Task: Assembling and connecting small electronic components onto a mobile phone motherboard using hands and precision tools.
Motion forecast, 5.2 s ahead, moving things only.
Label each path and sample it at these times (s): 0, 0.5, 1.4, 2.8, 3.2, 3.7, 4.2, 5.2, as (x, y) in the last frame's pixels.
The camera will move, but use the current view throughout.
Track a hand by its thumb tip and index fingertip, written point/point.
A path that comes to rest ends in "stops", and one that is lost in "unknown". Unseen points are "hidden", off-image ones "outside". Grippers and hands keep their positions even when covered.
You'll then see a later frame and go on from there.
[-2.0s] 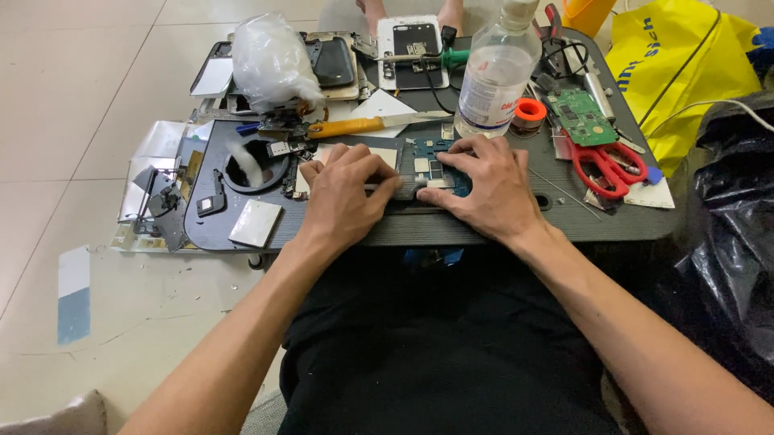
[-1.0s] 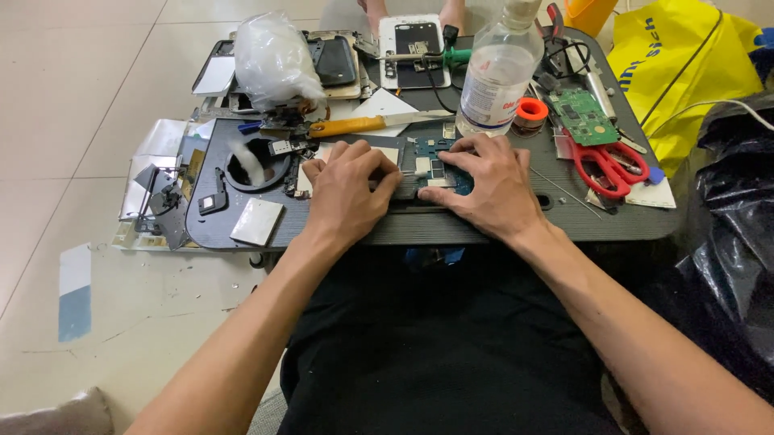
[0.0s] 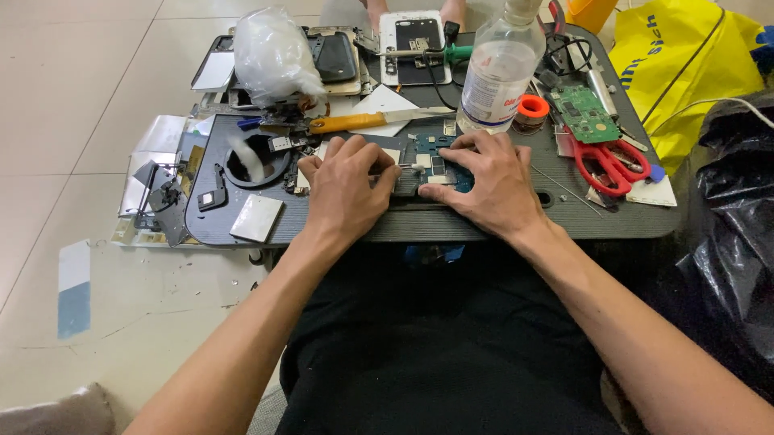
metal tweezers: (375, 173) (368, 161) (382, 179) (372, 183) (377, 182) (381, 178) (382, 183) (386, 187)
small white cotton wad: (418, 168) (413, 157) (433, 175) (417, 173) (420, 173) (416, 170) (420, 172) (434, 177)
left hand: (394, 170)/(389, 169) (390, 164)/(381, 164) (407, 175)/(403, 172) (393, 177)/(387, 176) (397, 173)/(392, 173) (396, 173)/(389, 173) (400, 177)/(393, 177) (414, 180)/(408, 176)
right hand: (421, 187)/(441, 154) (423, 182)/(442, 155) (434, 178)/(438, 171) (423, 190)/(440, 152) (428, 189)/(438, 150) (423, 189)/(440, 153) (417, 190)/(439, 154) (430, 179)/(440, 175)

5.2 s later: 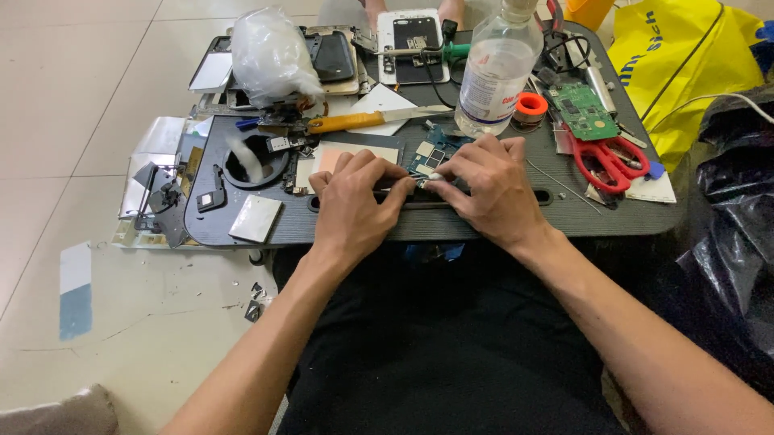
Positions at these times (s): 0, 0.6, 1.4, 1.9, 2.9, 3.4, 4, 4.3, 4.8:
metal tweezers: (383, 188) (381, 185) (378, 179) (379, 184) (384, 185) (380, 182) (379, 176) (373, 164) (371, 164)
small white cotton wad: (432, 178) (425, 173) (412, 175) (415, 180) (423, 184) (416, 180) (420, 174) (414, 162) (409, 162)
left hand: (411, 181)/(406, 178) (409, 177)/(402, 174) (401, 165)/(396, 169) (399, 174)/(391, 176) (405, 179)/(394, 181) (403, 173)/(397, 173) (400, 170)/(394, 169) (391, 165)/(388, 163) (388, 163)/(386, 160)
right hand: (428, 180)/(438, 176) (418, 185)/(436, 169) (417, 189)/(434, 157) (417, 192)/(436, 155) (419, 194)/(435, 156) (417, 192)/(434, 155) (422, 187)/(435, 157) (431, 185)/(441, 153) (429, 180)/(446, 154)

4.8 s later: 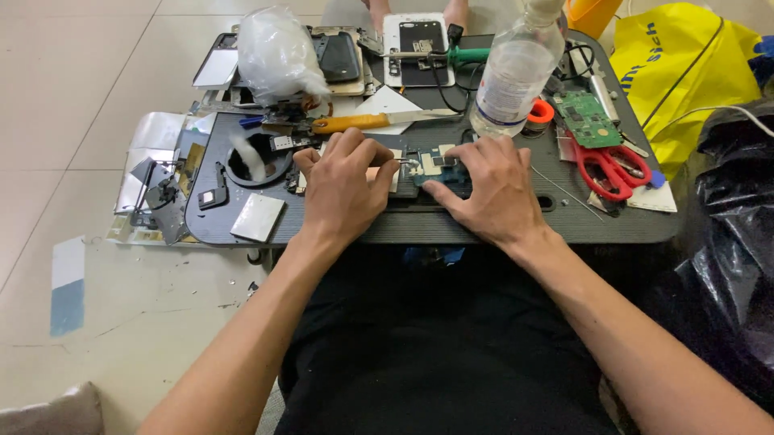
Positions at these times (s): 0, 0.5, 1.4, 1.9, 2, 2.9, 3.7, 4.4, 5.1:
metal tweezers: (374, 164) (377, 174) (379, 175) (376, 169) (379, 177) (371, 167) (368, 143) (379, 162) (381, 163)
small white cotton wad: (412, 163) (414, 171) (412, 171) (411, 166) (416, 171) (414, 163) (400, 139) (416, 160) (419, 158)
left hand: (391, 163)/(389, 161) (395, 167)/(388, 170) (400, 170)/(390, 172) (392, 163)/(389, 162) (398, 173)/(393, 172) (394, 162)/(386, 163) (381, 144)/(371, 143) (396, 156)/(390, 158) (401, 154)/(396, 156)
right hand: (431, 181)/(449, 155) (423, 183)/(436, 146) (423, 185)/(434, 147) (423, 185)/(434, 148) (424, 186)/(436, 147) (426, 188)/(447, 136) (444, 171)/(440, 169) (427, 177)/(445, 147) (420, 183)/(439, 149)

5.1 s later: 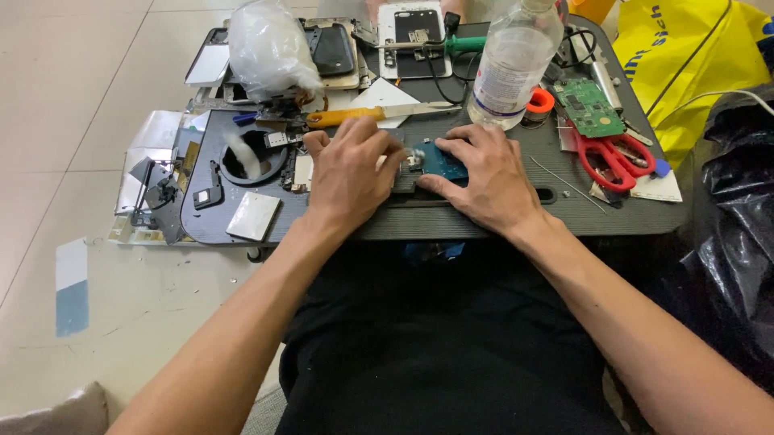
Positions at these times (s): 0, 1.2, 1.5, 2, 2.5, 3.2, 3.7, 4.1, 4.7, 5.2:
metal tweezers: (380, 158) (382, 164) (387, 165) (381, 151) (383, 155) (389, 158) (369, 140) (381, 147) (399, 164) (388, 149)
small white cotton wad: (417, 153) (420, 162) (428, 166) hidden hidden hidden hidden hidden hidden hidden
left hand: (399, 149)/(394, 152) (401, 159)/(397, 159) (413, 162)/(408, 161) (400, 148)/(396, 147) (402, 152)/(399, 153) (409, 155)/(404, 153) (364, 143)/(372, 127) (413, 157)/(407, 137) (436, 173)/(433, 162) (387, 160)/(388, 140)
right hand: (419, 179)/(438, 143) (421, 179)/(440, 144) (426, 175)/(435, 151) (439, 160)/(442, 158) (437, 159)/(441, 156) (439, 156)/(443, 154) (481, 115)/(480, 117) (453, 152)/(456, 148) (456, 152)/(463, 152) (451, 153)/(456, 152)

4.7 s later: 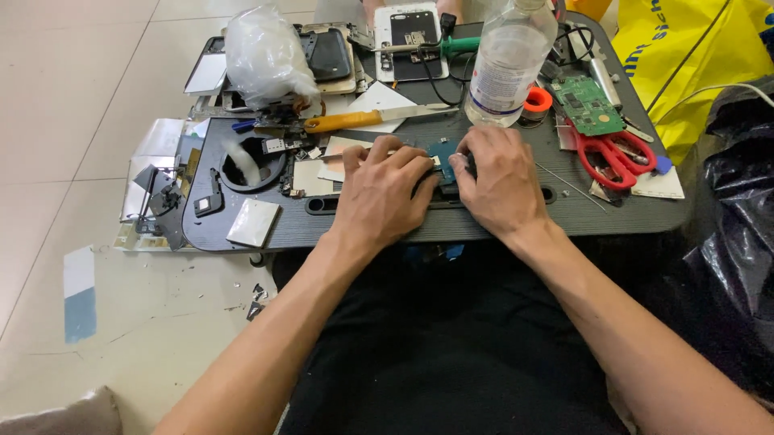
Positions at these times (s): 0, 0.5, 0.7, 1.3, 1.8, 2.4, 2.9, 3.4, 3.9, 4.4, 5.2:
metal tweezers: (397, 168) (385, 153) (384, 153) (398, 160) stops
left hand: (433, 176)/(431, 166) (385, 165)/(386, 144) (382, 158)/(389, 148) (415, 156)/(413, 153) (417, 151)/(407, 153) (420, 146)/(412, 150) (422, 146)/(412, 150) (423, 146)/(415, 151) (420, 144)/(412, 150) (421, 152)/(412, 153) (416, 152)/(410, 151)

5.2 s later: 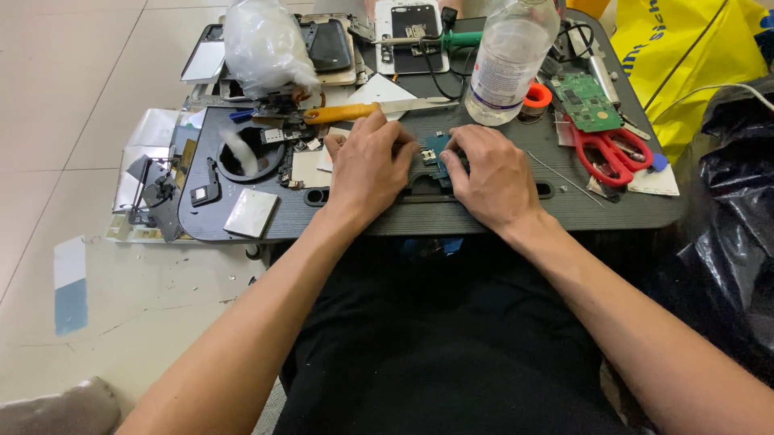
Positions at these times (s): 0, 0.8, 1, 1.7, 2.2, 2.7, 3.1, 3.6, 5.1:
metal tweezers: (395, 150) (396, 148) (396, 148) (396, 150) (397, 152) (395, 149) (395, 147) (396, 147) (380, 166)
left hand: (415, 146)/(409, 146) (418, 147)/(411, 146) (414, 146)/(411, 144) (416, 149)/(412, 148) (420, 151)/(413, 149) (415, 148)/(411, 150) (415, 145)/(411, 146) (415, 143)/(412, 144) (356, 90)/(353, 89)

